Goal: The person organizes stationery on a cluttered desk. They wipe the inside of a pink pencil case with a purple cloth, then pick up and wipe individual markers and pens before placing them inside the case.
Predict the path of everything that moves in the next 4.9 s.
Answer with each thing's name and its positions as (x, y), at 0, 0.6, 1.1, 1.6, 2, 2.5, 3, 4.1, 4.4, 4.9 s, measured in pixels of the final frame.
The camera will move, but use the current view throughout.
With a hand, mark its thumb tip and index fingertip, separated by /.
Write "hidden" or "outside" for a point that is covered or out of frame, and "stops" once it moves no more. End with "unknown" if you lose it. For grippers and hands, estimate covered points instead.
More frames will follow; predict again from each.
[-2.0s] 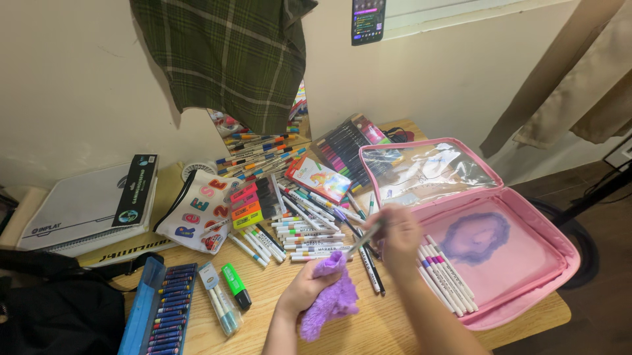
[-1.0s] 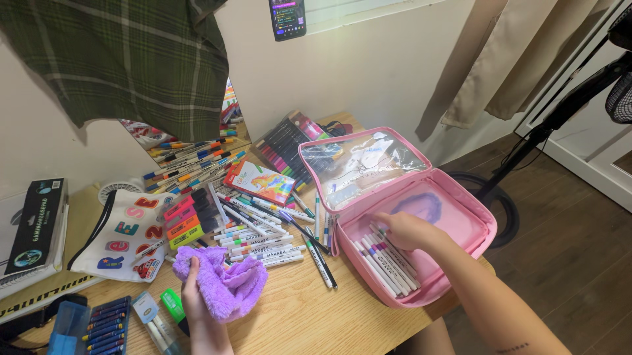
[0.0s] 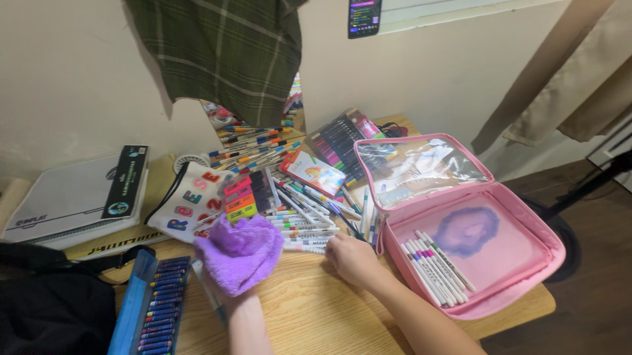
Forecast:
purple cloth: (240, 252) (294, 247) (272, 253) (283, 255) (315, 286) (310, 281) (320, 275) (289, 264) (286, 264) (247, 253)
white marker: (308, 250) (298, 258) (289, 264) (300, 268) (314, 246) (312, 244) (327, 234) (448, 247) (449, 261) (450, 263)
left hand: (201, 242)/(223, 226) (282, 235)/(283, 227) (259, 235)/(268, 226) (260, 234)/(271, 228) (312, 249)/(324, 251) (288, 237)/(311, 249) (312, 245)/(319, 237) (262, 231)/(275, 238) (261, 232)/(275, 233) (217, 231)/(235, 224)
right hand: (328, 252)/(330, 251) (299, 259)/(298, 254) (297, 260)/(301, 271) (301, 262)/(307, 257) (320, 241)/(314, 241) (317, 243)/(313, 241) (329, 221)/(328, 219) (431, 211)/(431, 208) (419, 233)/(412, 217) (397, 234)/(385, 210)

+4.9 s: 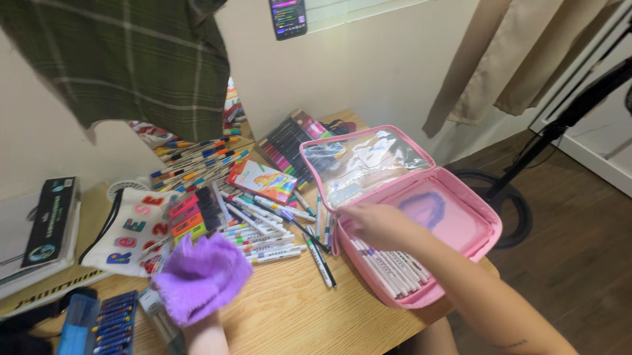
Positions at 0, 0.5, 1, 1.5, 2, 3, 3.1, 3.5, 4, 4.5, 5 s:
purple cloth: (202, 276) (181, 278) (224, 259) (214, 271) (264, 271) (262, 267) (262, 267) (251, 270) (190, 280) (203, 267) (232, 257)
white marker: (276, 256) (259, 266) (194, 253) (229, 287) (242, 240) (406, 229) (415, 236) (412, 253) (414, 258) stops
white marker: hidden hidden hidden hidden hidden (281, 263) (281, 263) (281, 263) (281, 263) (255, 254) (199, 252)
left hand: (164, 258)/(186, 247) (118, 318)/(150, 264) (203, 264)/(213, 242) (178, 267)/(196, 250) (250, 256)/(257, 251) (252, 251)/(254, 243) (251, 251)/(253, 245) (236, 252)/(237, 244) (143, 274)/(170, 246) (156, 275)/(176, 248) (216, 261)/(215, 247)
right hand: (353, 233)/(339, 210) (286, 266)/(288, 263) (224, 266)/(225, 258) (235, 290)/(237, 288) (251, 236)/(246, 229) (382, 197)/(387, 203) (391, 207)/(396, 207) (391, 237)/(380, 222) (312, 271)/(311, 264) (279, 250)/(285, 249) (240, 265)/(239, 252)

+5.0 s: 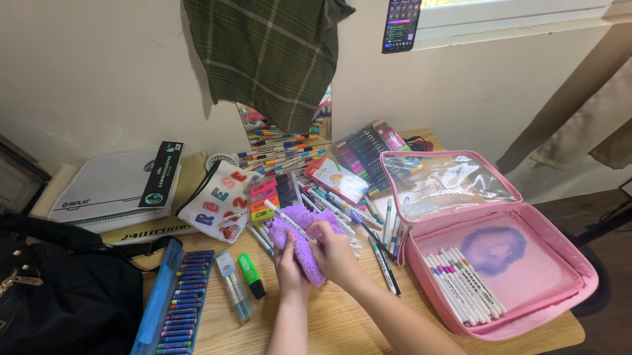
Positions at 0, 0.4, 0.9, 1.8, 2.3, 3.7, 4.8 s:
purple cloth: (301, 237) (298, 244) (313, 243) (340, 259) (333, 262) (281, 248) (296, 239)
white marker: (289, 221) (308, 259) (296, 232) (344, 216) (327, 226) (487, 275) (479, 275)
white marker: hidden hidden hidden hidden hidden (333, 250) (292, 225)
left hand: (289, 236)/(287, 224) (276, 235)/(278, 227) (294, 235)/(299, 226) (340, 245)/(338, 235) (330, 244)/(327, 231) (256, 231)/(268, 220) (274, 235)/(286, 222)
right hand: (311, 244)/(312, 232) (309, 270)/(314, 266) (317, 256)/(314, 260) (348, 202)/(349, 203) (328, 227)/(333, 227) (453, 240)/(446, 222) (307, 244)/(310, 242)

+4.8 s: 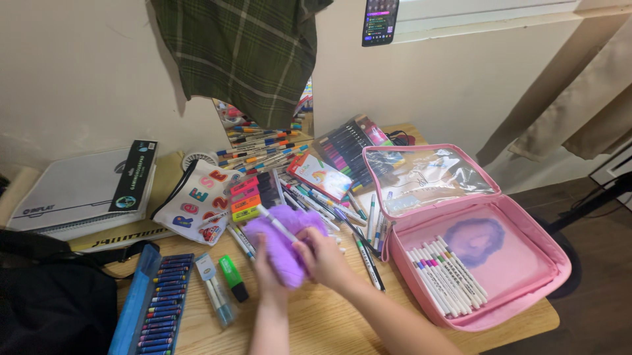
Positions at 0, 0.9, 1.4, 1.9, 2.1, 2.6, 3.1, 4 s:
purple cloth: (284, 240) (278, 249) (264, 249) (290, 247) (297, 259) (318, 278) (326, 276) (298, 263)
white marker: (279, 226) (289, 264) (275, 261) (269, 235) (315, 234) (317, 233) (345, 221) (466, 266)
left hand: (261, 236)/(274, 222) (254, 239)/(272, 228) (232, 241)/(250, 227) (272, 235)/(278, 227) (279, 240)/(286, 234) (318, 254)/(326, 251) (330, 253)/(337, 251) (288, 237)/(294, 233)
right hand: (296, 244)/(299, 242) (287, 263)/(290, 271) (287, 272)/(290, 264) (299, 253)/(295, 259) (322, 230)/(319, 234) (323, 228)/(316, 233) (356, 204)/(344, 210) (442, 232)/(439, 221)

